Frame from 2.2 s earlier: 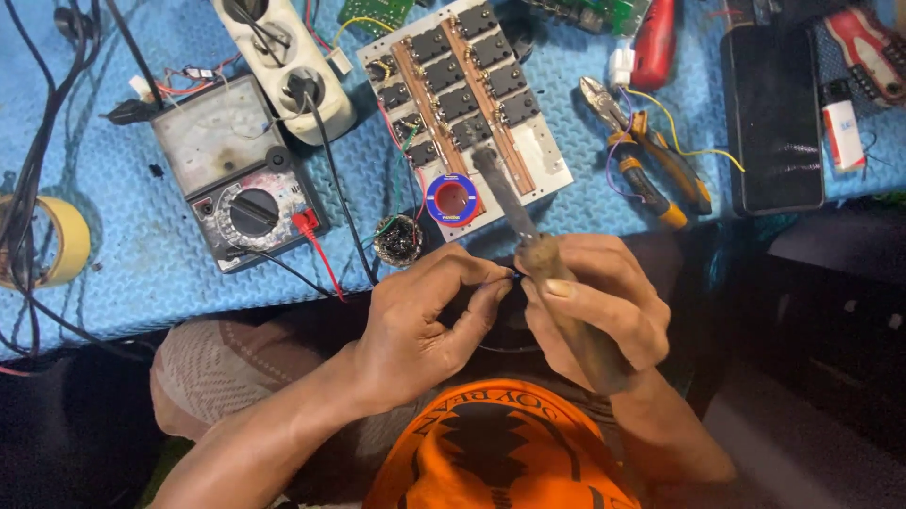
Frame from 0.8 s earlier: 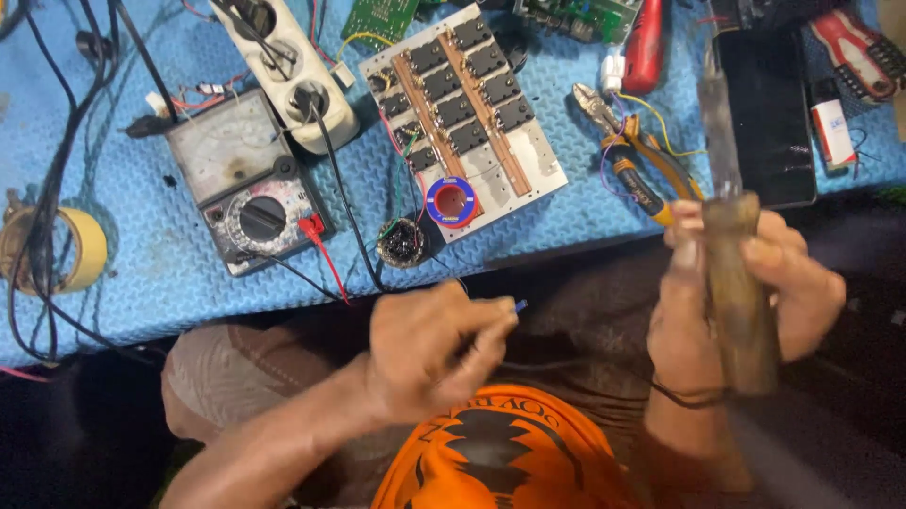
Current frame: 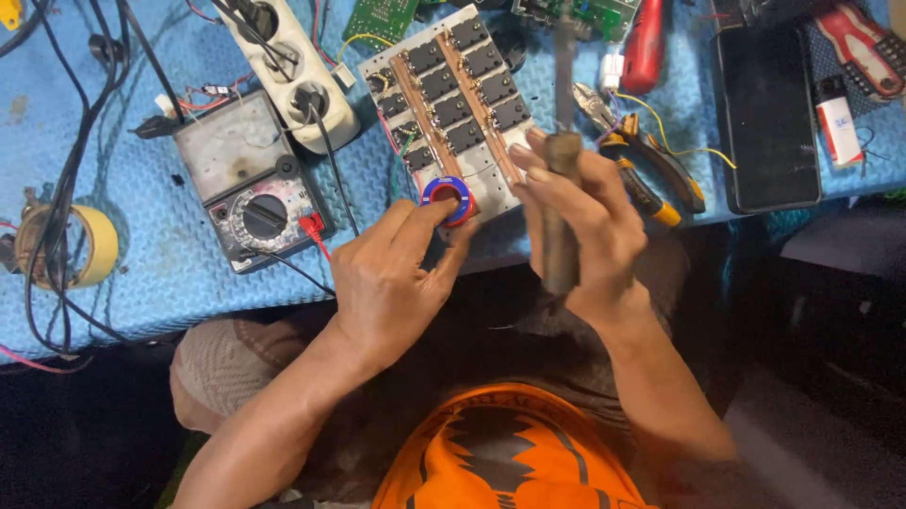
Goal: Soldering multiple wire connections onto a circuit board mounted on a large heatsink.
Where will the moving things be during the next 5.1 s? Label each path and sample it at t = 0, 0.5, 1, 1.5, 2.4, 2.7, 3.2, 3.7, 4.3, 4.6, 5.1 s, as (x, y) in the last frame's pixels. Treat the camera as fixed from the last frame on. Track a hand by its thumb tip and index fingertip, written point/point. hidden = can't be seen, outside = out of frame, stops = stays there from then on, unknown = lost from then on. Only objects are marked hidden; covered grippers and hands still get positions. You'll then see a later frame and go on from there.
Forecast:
wooden-handled soldering iron: (562, 156) (560, 181) (552, 221) (550, 237) (537, 246) (544, 247) (538, 253) (535, 254) (574, 238) (606, 285) (602, 338)
red and blue solder spool: (447, 199) (454, 197) (460, 179) stops
short blue wire: hidden hidden hidden (491, 244) (459, 278) (459, 277) (457, 279) (456, 280) (464, 266) (473, 263) (461, 270)
left hand: (468, 220)/(452, 205) (460, 223)/(458, 206) (456, 211)/(450, 176) (484, 252)/(486, 243) (478, 268)/(481, 268) (474, 269)/(480, 268) (472, 272)/(479, 272) (471, 275)/(477, 272) (482, 263)/(485, 260) (484, 262)/(487, 262) (482, 259)/(482, 268)
right hand: (517, 188)/(533, 178) (502, 206)/(528, 205) (508, 232)/(515, 242) (512, 235)/(520, 251) (506, 248)/(510, 274) (506, 244)/(514, 275) (498, 252)/(506, 281) (495, 262)/(508, 282) (525, 241)/(547, 253) (575, 311)/(602, 295) (600, 374)/(612, 343)

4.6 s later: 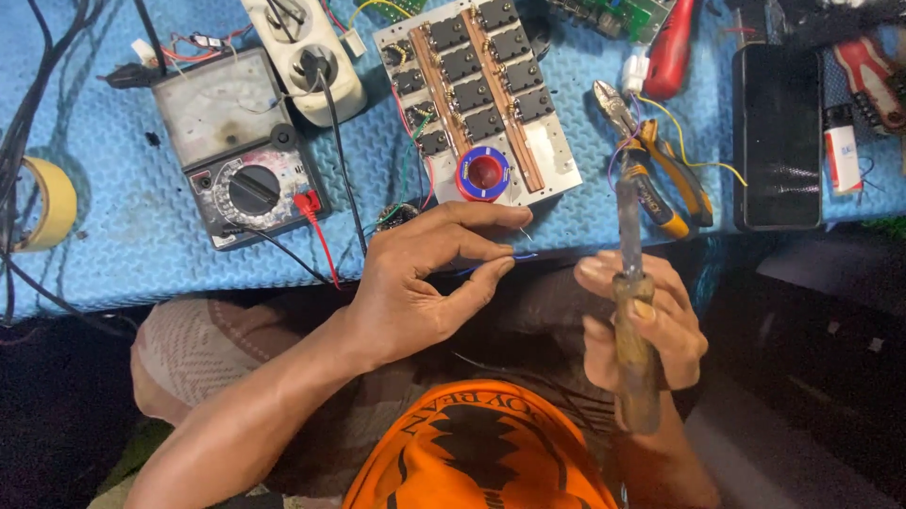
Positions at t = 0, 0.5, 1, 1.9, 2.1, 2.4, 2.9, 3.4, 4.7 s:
wooden-handled soldering iron: (633, 294) (615, 346) (602, 350) (595, 347) (594, 348) (591, 347) (584, 343) stops
short blue wire: (495, 260) (481, 266) (475, 266) stops
right hand: (594, 319)/(631, 305) (609, 383)/(625, 353) (593, 382)/(629, 361) (584, 379)/(619, 357) (581, 377)/(618, 357) (580, 376)/(614, 357) (574, 372)/(605, 353) stops

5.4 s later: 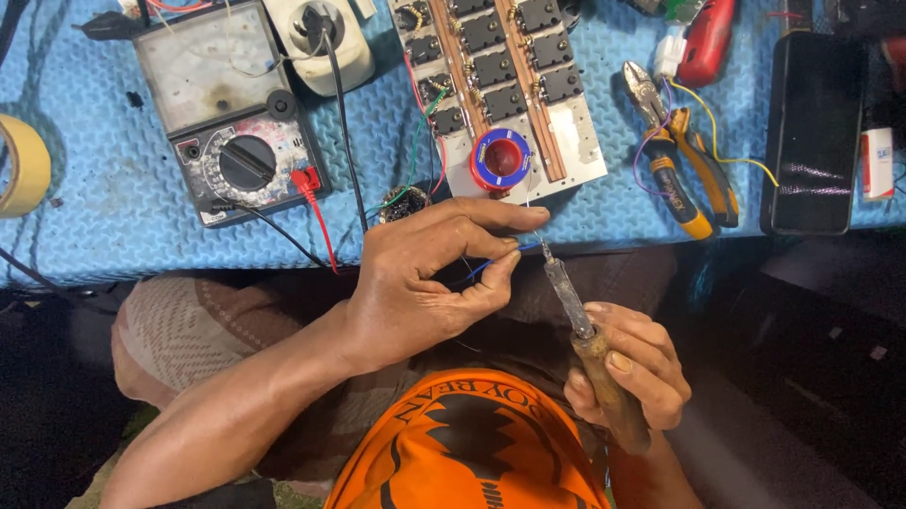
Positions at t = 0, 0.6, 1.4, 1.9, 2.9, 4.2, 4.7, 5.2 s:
wooden-handled soldering iron: (592, 346) (590, 344) (609, 350) (645, 197) (697, 57) (598, 32) outside outside
red and blue solder spool: (501, 158) (501, 158) (501, 158) (501, 158) (501, 158) (440, 111) (364, 80) (353, 76)
short blue wire: (486, 264) (485, 265) (484, 266) (482, 259) (427, 29) hidden hidden hidden
left hand: (513, 252)/(512, 263) (511, 255)/(510, 263) (513, 254)/(513, 262) (511, 248)/(505, 244) (410, 31)/(410, 43) (507, 148)/(442, 71) (414, 64)/(450, 43) (407, 28)/(394, 64)
right hand: (579, 375)/(612, 363) (577, 374)/(610, 358) (592, 377)/(634, 361) (578, 250)/(629, 225) (666, 115)/(709, 53) (510, 108)/(585, 54) (453, 69)/outside (486, 40)/outside

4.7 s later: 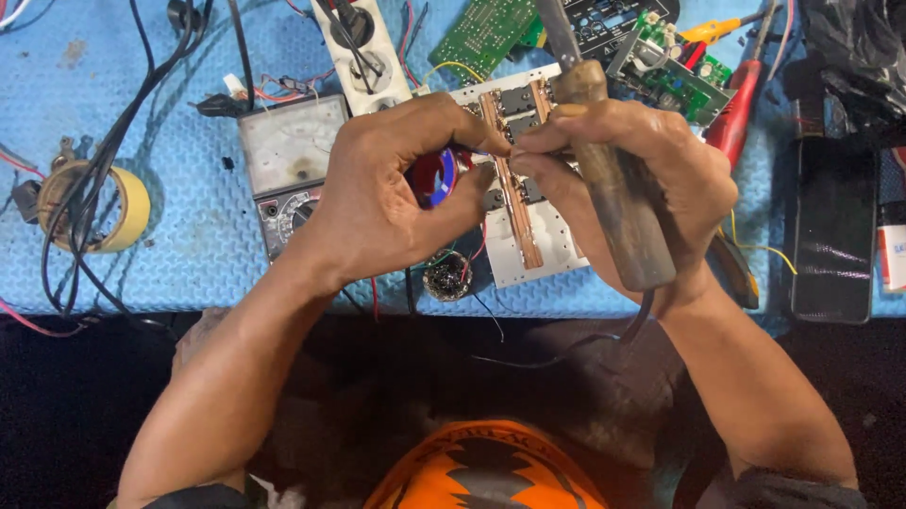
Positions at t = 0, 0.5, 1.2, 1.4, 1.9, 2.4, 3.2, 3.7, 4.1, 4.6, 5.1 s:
wooden-handled soldering iron: (587, 113) (599, 118) (601, 172) (595, 171) (583, 148) (569, 144) (595, 169) (579, 177) (576, 177) stops
red and blue solder spool: (433, 175) (422, 169) (418, 142) (419, 139) (441, 161) (453, 170) (420, 139) stops
left hand: (476, 168)/(506, 155) (471, 139)/(458, 164) (464, 122)/(453, 123) (459, 120)/(450, 124) (497, 150)/(486, 166) (517, 158)/(508, 181) (468, 120)/(457, 126) stops
right hand: (506, 172)/(563, 131) (534, 151)/(580, 126) (591, 194)/(604, 166) (586, 191)/(596, 170) (536, 186)/(573, 172) (532, 170)/(565, 155) (591, 195)/(619, 158) (571, 195)/(593, 172) (566, 195)/(590, 172) stops

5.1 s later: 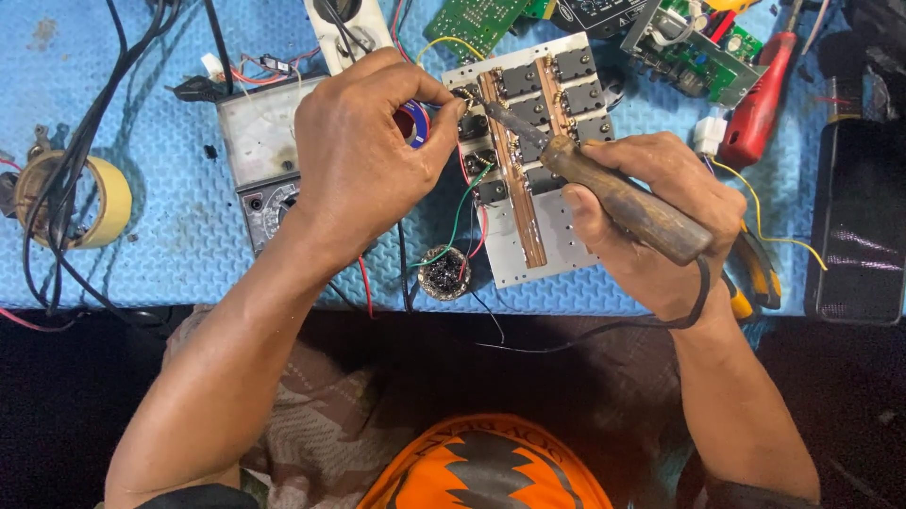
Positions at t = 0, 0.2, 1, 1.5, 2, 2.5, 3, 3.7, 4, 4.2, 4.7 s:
wooden-handled soldering iron: (578, 167) (578, 167) (578, 166) (584, 165) (593, 163) (658, 186) (613, 296) (588, 297) (674, 220) (687, 168) (687, 172)
red and blue solder spool: (409, 123) (409, 123) (410, 122) (409, 121) (409, 120) (488, 251) (486, 310) (508, 316) (580, 245) (604, 200) (604, 202)
short blue wire: hidden hidden hidden hidden hidden hidden (557, 307) (489, 212) (459, 170) (438, 141) (450, 109)
left hand: (458, 103)/(449, 108) (456, 102)/(450, 105) (458, 104)/(449, 107) (458, 103)/(449, 104) (460, 102)/(449, 101) (572, 230)/(561, 242) (578, 324)/(543, 289) (549, 366)/(538, 249) (469, 221)/(485, 182) (419, 134)/(428, 138) (446, 112)/(442, 134)
right hand: (569, 187)/(593, 157) (570, 188)/(591, 154) (571, 189)/(593, 153) (579, 184)/(600, 159) (590, 189)/(609, 157) (581, 266)/(656, 212) (537, 339)/(618, 348) (506, 352)/(591, 337) (573, 268)/(677, 250) (594, 235)/(682, 195) (595, 234)/(680, 203)

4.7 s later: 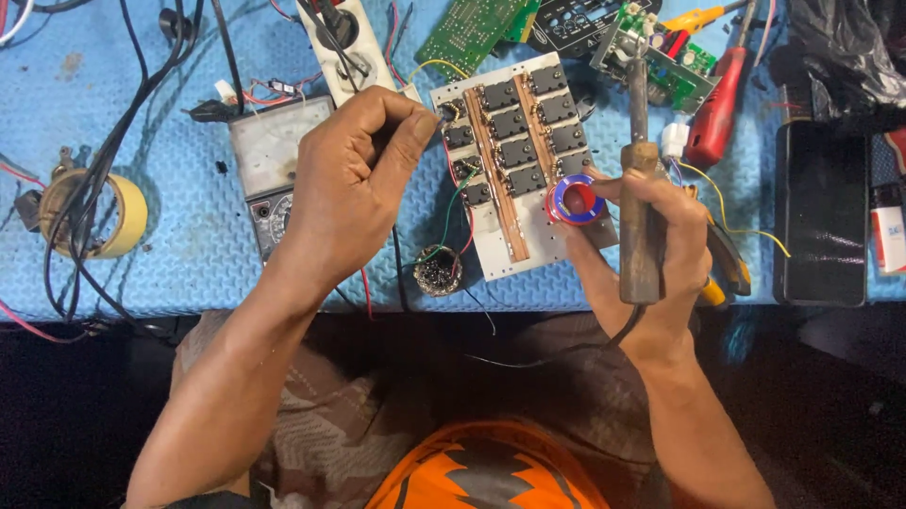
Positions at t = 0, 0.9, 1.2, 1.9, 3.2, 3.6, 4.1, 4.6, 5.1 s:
wooden-handled soldering iron: (640, 167) (656, 143) (611, 141) (585, 145) (568, 149) stops
short blue wire: (433, 119) (453, 115) hidden hidden hidden hidden hidden hidden hidden
left hand: (429, 121)/(427, 141) (445, 117)/(445, 122) (444, 114)/(441, 119) (442, 119)/(442, 113) stops
right hand: (568, 227)/(635, 192) (659, 181)/(671, 126) (615, 165)/(623, 122) (586, 165)/(602, 126) (569, 172)/(580, 135) (569, 174)/(577, 135) (568, 176)/(577, 134) (565, 181)/(579, 137) (563, 182)/(576, 140)

